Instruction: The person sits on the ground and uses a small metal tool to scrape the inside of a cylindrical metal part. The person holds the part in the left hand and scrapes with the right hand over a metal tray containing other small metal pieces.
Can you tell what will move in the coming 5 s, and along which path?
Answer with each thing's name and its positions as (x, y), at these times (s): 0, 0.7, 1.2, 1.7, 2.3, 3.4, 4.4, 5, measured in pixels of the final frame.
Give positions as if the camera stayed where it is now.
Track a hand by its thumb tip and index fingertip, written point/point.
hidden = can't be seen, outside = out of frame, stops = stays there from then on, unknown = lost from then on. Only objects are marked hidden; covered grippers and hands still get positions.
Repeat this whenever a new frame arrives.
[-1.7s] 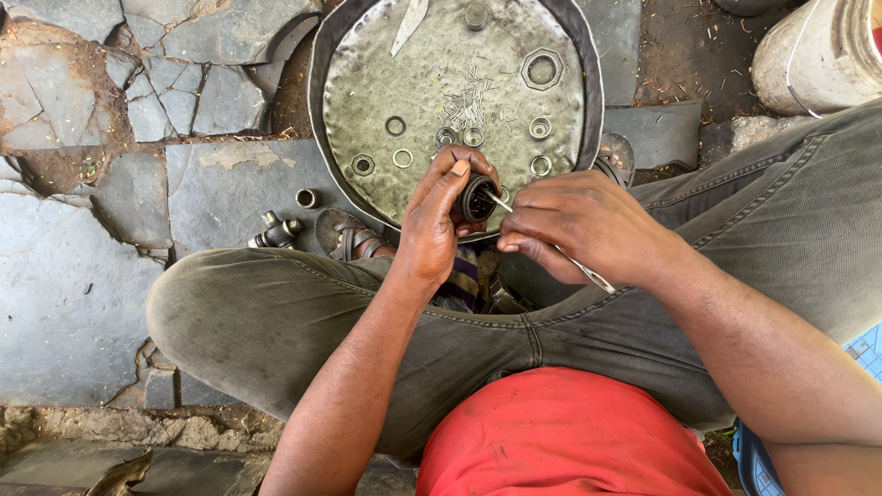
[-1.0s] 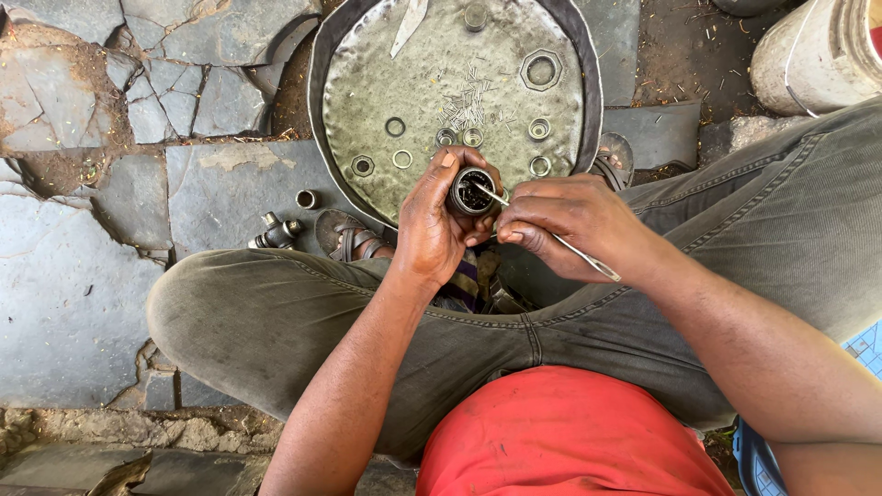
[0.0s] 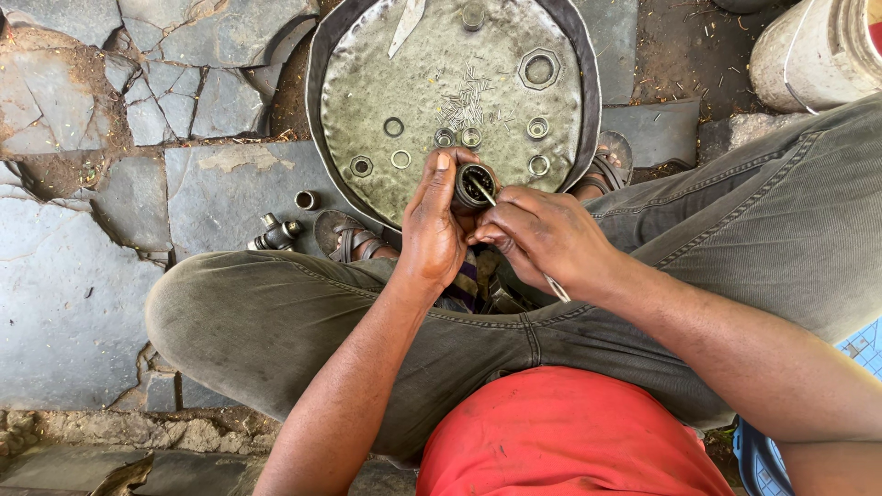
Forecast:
dark cylindrical metal bearing cup: (474, 187) (477, 213) (481, 218) (474, 214) (476, 208) (481, 192) (458, 192) (463, 192)
long thin metal needle tool: (521, 240) (549, 233) (561, 226) (565, 231) (560, 242) (531, 201) (541, 231) (522, 243)
left hand: (440, 156)/(470, 163) (460, 164)/(487, 187) (468, 166)/(496, 191) (458, 164)/(485, 187) (458, 164)/(485, 183) (453, 168)/(462, 146) (431, 146)/(478, 178) (434, 148)/(482, 182)
right hand: (486, 242)/(485, 229) (501, 232)/(505, 234) (509, 220)/(514, 242) (518, 233)/(521, 248) (514, 251)/(517, 248) (482, 237)/(501, 165) (507, 241)/(503, 234) (486, 253)/(488, 239)

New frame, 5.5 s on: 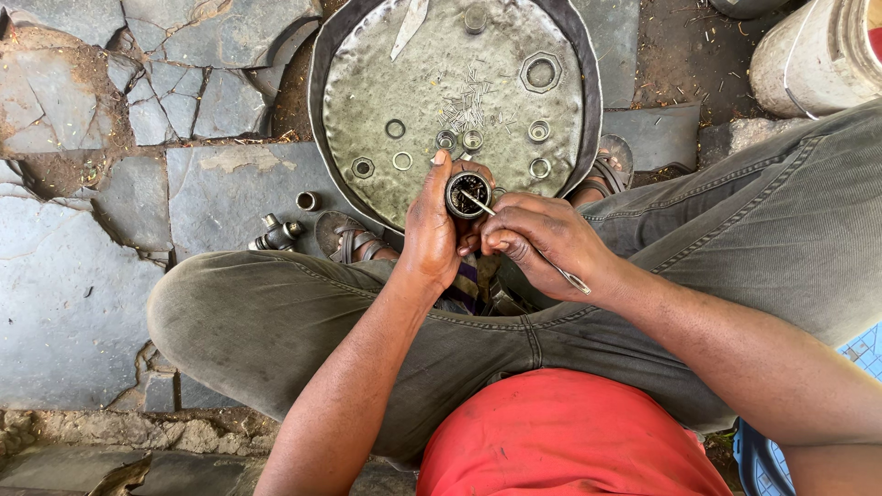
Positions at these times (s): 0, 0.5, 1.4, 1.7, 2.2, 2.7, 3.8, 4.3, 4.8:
dark cylindrical metal bearing cup: (467, 194) (471, 198) (453, 186) stops
long thin metal needle tool: (526, 241) (536, 234) (534, 226) (531, 227) (526, 229) (512, 234) (521, 223) stops
left hand: (435, 151)/(485, 185) (442, 157)/(487, 181) (423, 147)/(473, 173) stops
right hand: (489, 242)/(491, 240) (491, 232)/(497, 233) (510, 274)/(488, 229) (508, 258)/(491, 239) (524, 234)/(514, 245) (510, 238)/(496, 244) (525, 228)/(511, 245) (528, 223)/(510, 240) (525, 218)/(516, 239)

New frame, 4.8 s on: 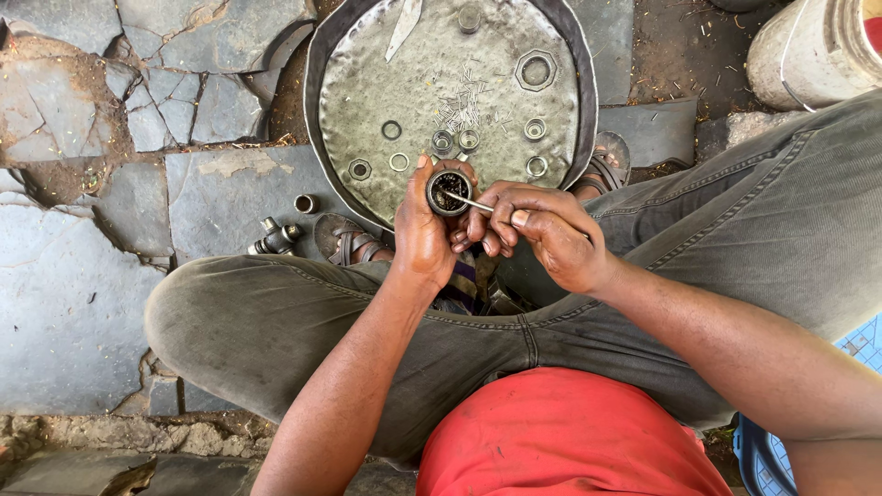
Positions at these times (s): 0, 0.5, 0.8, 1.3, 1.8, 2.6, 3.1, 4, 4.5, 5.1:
dark cylindrical metal bearing cup: (449, 192) (456, 199) (467, 205) (487, 224) (497, 231) (480, 207) (478, 195) (458, 186) (466, 195) (469, 201)
long thin metal needle tool: (517, 218) (532, 227) (531, 226) (556, 221) (571, 225) (551, 241) (551, 213) (529, 244) (539, 222) (524, 238)
left hand: (418, 159)/(470, 179) (433, 153)/(480, 187) (443, 159)/(485, 187) (479, 177)/(503, 208) (489, 184)/(510, 213) (459, 170)/(493, 189) (450, 163)/(488, 168) (426, 156)/(464, 158) (438, 163)/(477, 167) (444, 161)/(484, 170)
right hand: (518, 219)/(510, 240) (527, 234)/(527, 247) (520, 227)/(512, 239) (540, 228)/(543, 246) (560, 237)/(555, 251) (549, 262)/(548, 253) (542, 223)/(541, 236) (530, 261)/(524, 254) (526, 237)/(527, 235) (519, 254)/(512, 248)

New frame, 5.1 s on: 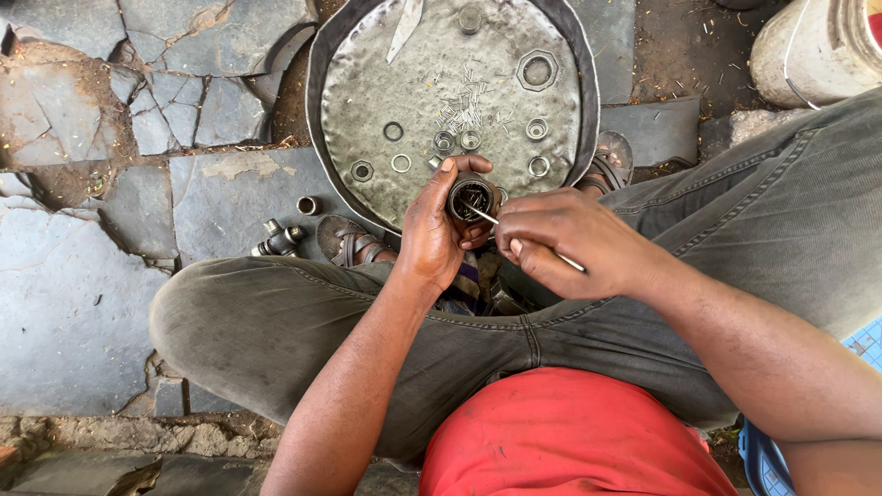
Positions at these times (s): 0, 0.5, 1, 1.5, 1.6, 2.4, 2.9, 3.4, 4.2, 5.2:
long thin metal needle tool: (525, 237) (519, 233) (520, 228) (531, 227) (536, 226) (550, 221) (540, 231) (544, 242) (532, 224) (538, 232)
left hand: (444, 160)/(485, 169) (430, 155)/(478, 167) (428, 155)/(472, 172) (450, 166)/(488, 189) (454, 167)/(491, 191) (465, 170)/(499, 198) (456, 166)/(491, 192) (449, 163)/(488, 186) (431, 156)/(479, 175) (449, 163)/(488, 187)
right hand: (520, 252)/(513, 247) (517, 250)/(510, 247) (519, 238)/(515, 252) (522, 233)/(513, 241) (524, 231)/(508, 230) (535, 226)/(533, 243) (531, 244)/(526, 249) (538, 258)/(538, 262) (523, 237)/(526, 242) (532, 242)/(529, 246)

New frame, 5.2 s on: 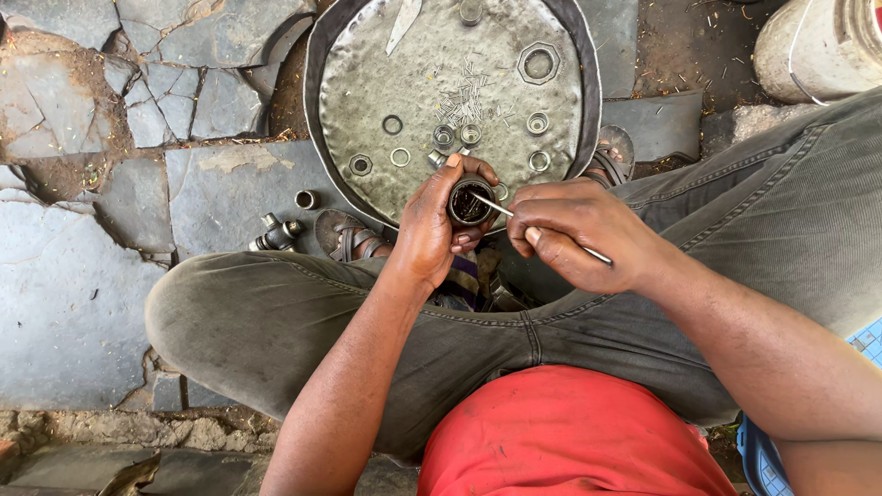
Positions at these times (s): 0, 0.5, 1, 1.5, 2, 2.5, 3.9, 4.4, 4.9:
dark cylindrical metal bearing cup: (470, 201) (477, 209) (491, 214) (486, 210) (466, 192) (457, 187) (484, 208) (485, 213) (464, 192)
long thin metal needle tool: (540, 227) (540, 234) (560, 220) (566, 220) (540, 227) (518, 231) (547, 228) (557, 225) (533, 228)
left hand: (450, 156)/(489, 181) (458, 162)/(494, 188) (477, 165)/(509, 193) (468, 163)/(502, 190) (436, 147)/(486, 173) (426, 149)/(475, 166) (460, 162)/(498, 186) (467, 165)/(501, 189) (433, 150)/(483, 173)
right hand: (534, 238)/(531, 242) (525, 245)/(524, 244) (544, 234)/(546, 234) (557, 232)/(555, 239) (536, 245)/(534, 239) (514, 246)/(506, 245) (531, 238)/(535, 241) (541, 238)/(546, 237) (526, 242)/(522, 243)

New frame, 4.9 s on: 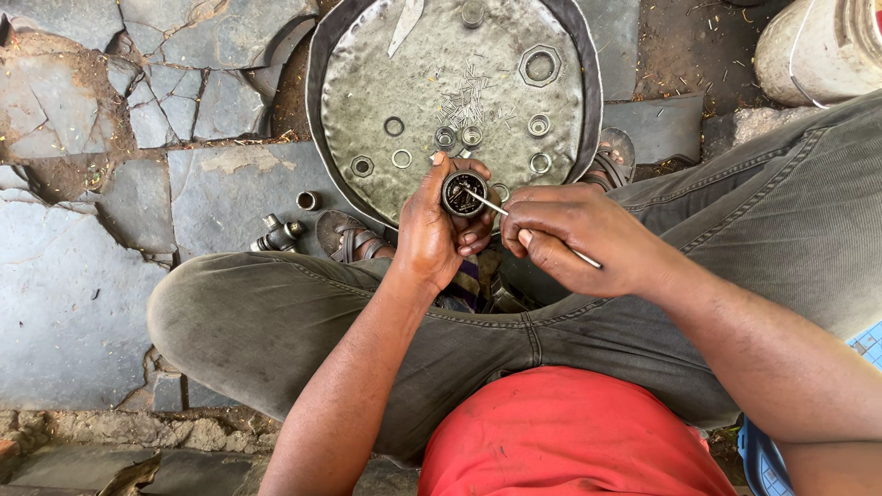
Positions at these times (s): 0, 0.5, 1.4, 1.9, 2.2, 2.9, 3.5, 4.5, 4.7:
dark cylindrical metal bearing cup: (464, 193) (464, 194) (481, 207) (481, 204) (478, 203) (474, 200) (464, 195) (462, 181) (464, 185)
long thin metal needle tool: (533, 229) (526, 232) (554, 220) (540, 237) (538, 239) (521, 245) (516, 247) (522, 226) (525, 228)
left hand: (434, 152)/(483, 173) (434, 154)/(482, 177) (458, 161)/(493, 186) (457, 161)/(495, 181) (454, 159)/(493, 182) (450, 159)/(486, 178) (436, 154)/(475, 172) (418, 152)/(470, 163) (425, 152)/(474, 167)
right hand: (526, 242)/(522, 243) (516, 244)/(509, 246) (538, 231)/(543, 232) (524, 248)/(527, 248) (514, 246)/(523, 246) (504, 254)/(507, 245) (504, 263)/(507, 254) (513, 229)/(504, 237) (513, 231)/(507, 237)

